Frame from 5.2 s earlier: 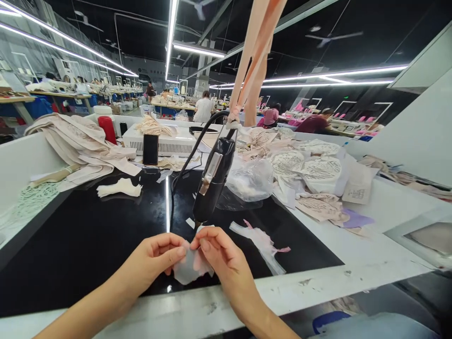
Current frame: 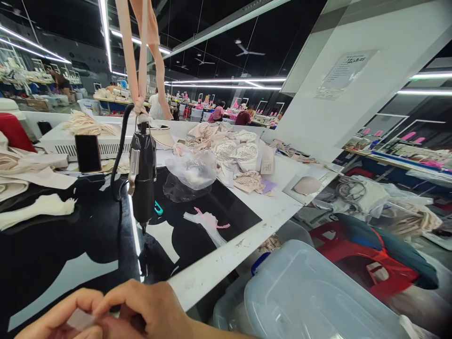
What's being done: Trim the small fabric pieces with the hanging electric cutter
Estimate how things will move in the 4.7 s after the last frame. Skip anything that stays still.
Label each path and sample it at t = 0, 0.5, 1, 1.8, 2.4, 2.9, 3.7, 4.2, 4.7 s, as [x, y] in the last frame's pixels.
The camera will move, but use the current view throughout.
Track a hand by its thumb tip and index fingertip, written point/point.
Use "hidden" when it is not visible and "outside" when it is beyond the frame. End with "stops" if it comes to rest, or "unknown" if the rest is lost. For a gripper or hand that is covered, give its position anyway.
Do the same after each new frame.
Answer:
translucent white fabric piece: [82, 320] [95, 322] [95, 305] [81, 303] [77, 302] [82, 283] [76, 309] [92, 301] [79, 289]
right hand: [92, 334]/[92, 317] [98, 332]/[111, 299] [120, 304]/[121, 285] [107, 280]/[136, 291] [103, 302]/[124, 299] [108, 277]/[123, 278] [99, 326]/[101, 266] unknown

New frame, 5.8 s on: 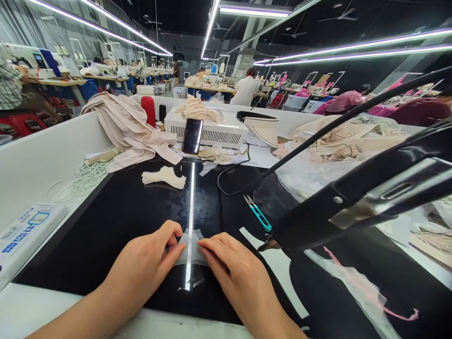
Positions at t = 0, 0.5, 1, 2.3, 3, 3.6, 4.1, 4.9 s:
black electric cutter: [374, 193] [374, 193] [374, 193] [374, 193] [330, 190] [304, 188] [282, 190] [270, 193]
translucent white fabric piece: [191, 250] [188, 251] [189, 251] [193, 247] [209, 267] stops
left hand: [178, 240]/[178, 242] [178, 246]/[174, 257] [176, 246]/[173, 255] [199, 265]/[199, 251] [220, 315]/[203, 267] [219, 311]/[201, 269] [214, 303]/[204, 273] [210, 300]/[202, 271]

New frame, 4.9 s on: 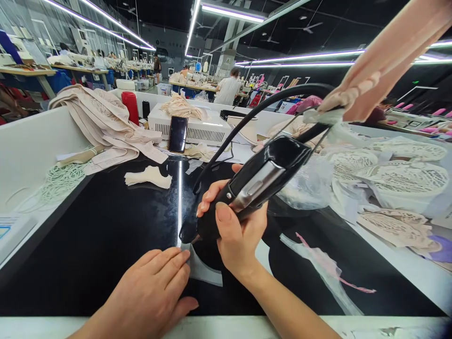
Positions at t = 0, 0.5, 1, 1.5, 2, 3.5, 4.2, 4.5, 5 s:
black electric cutter: [251, 188] [251, 186] [238, 186] [232, 184] [302, 205] [298, 217] [318, 227] [310, 232] [304, 209]
translucent white fabric piece: [198, 267] [198, 267] [196, 268] [196, 267] [194, 267] [218, 288] [217, 287] [218, 287] [186, 272]
left hand: [198, 296]/[190, 269] [198, 294]/[191, 269] [199, 295]/[191, 269] [200, 295]/[192, 267] [198, 304]/[197, 272] [214, 287]/[214, 288] [203, 288]/[216, 284] [206, 290]/[216, 286] [152, 295]/[158, 269]
right hand: [211, 199]/[236, 181] [209, 196]/[233, 180] [201, 194]/[220, 179] [197, 193]/[216, 181] [263, 227]/[272, 199] [264, 249]/[295, 233] [297, 270]/[308, 232] [276, 265]/[298, 243] [272, 260]/[276, 229]

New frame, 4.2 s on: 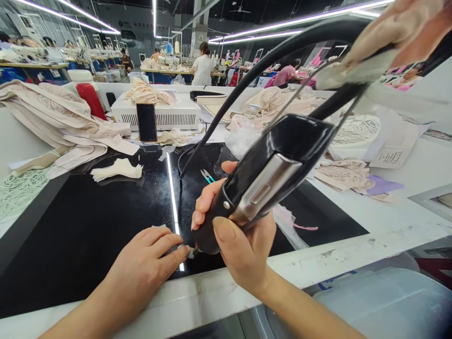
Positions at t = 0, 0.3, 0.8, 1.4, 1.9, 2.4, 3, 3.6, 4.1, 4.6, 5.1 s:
black electric cutter: [260, 182] [253, 188] [226, 170] [134, 183] [131, 186] [131, 202] [189, 200] [197, 181] [178, 171] [160, 168] [156, 170]
translucent white fabric piece: [189, 252] [191, 252] [160, 246] [137, 261] [134, 262] [136, 263] [158, 245] [156, 239] stops
left hand: [176, 256]/[189, 250] [179, 256]/[190, 252] [129, 271]/[134, 249] [107, 264]/[119, 254] [107, 263]/[120, 255] [119, 273]/[132, 258] [125, 278]/[135, 262] [132, 278]/[140, 264] [136, 254]/[150, 229] [140, 274]/[152, 226] [141, 279]/[153, 224]
right hand: [207, 211]/[231, 182] [200, 213]/[223, 194] [180, 206]/[200, 185] [81, 223]/[124, 185] [80, 228]/[117, 192] [92, 233]/[119, 193] [163, 219]/[174, 184] [172, 189]/[183, 167] [143, 192]/[163, 166] [123, 187]/[146, 169] [122, 190]/[143, 172]

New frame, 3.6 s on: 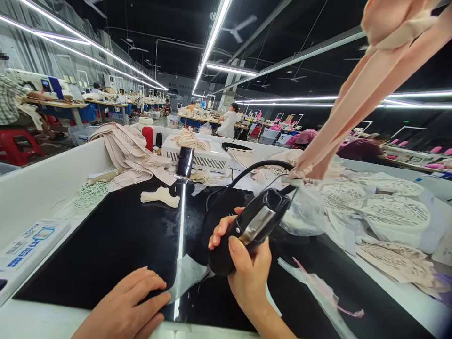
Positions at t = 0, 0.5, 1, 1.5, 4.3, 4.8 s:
black electric cutter: [250, 229] [242, 218] [223, 211] [219, 212] hidden [265, 226]
translucent white fabric piece: [187, 274] [183, 274] [185, 276] [184, 277] [185, 254] [188, 269]
left hand: [161, 310]/[170, 296] [167, 284]/[183, 261] [166, 308]/[182, 259] [166, 315]/[184, 257] [170, 261]/[171, 258] [170, 244]/[178, 253]
right hand: [229, 230]/[236, 213] [215, 227]/[225, 210] [195, 219]/[208, 208] [194, 220]/[206, 209] unknown

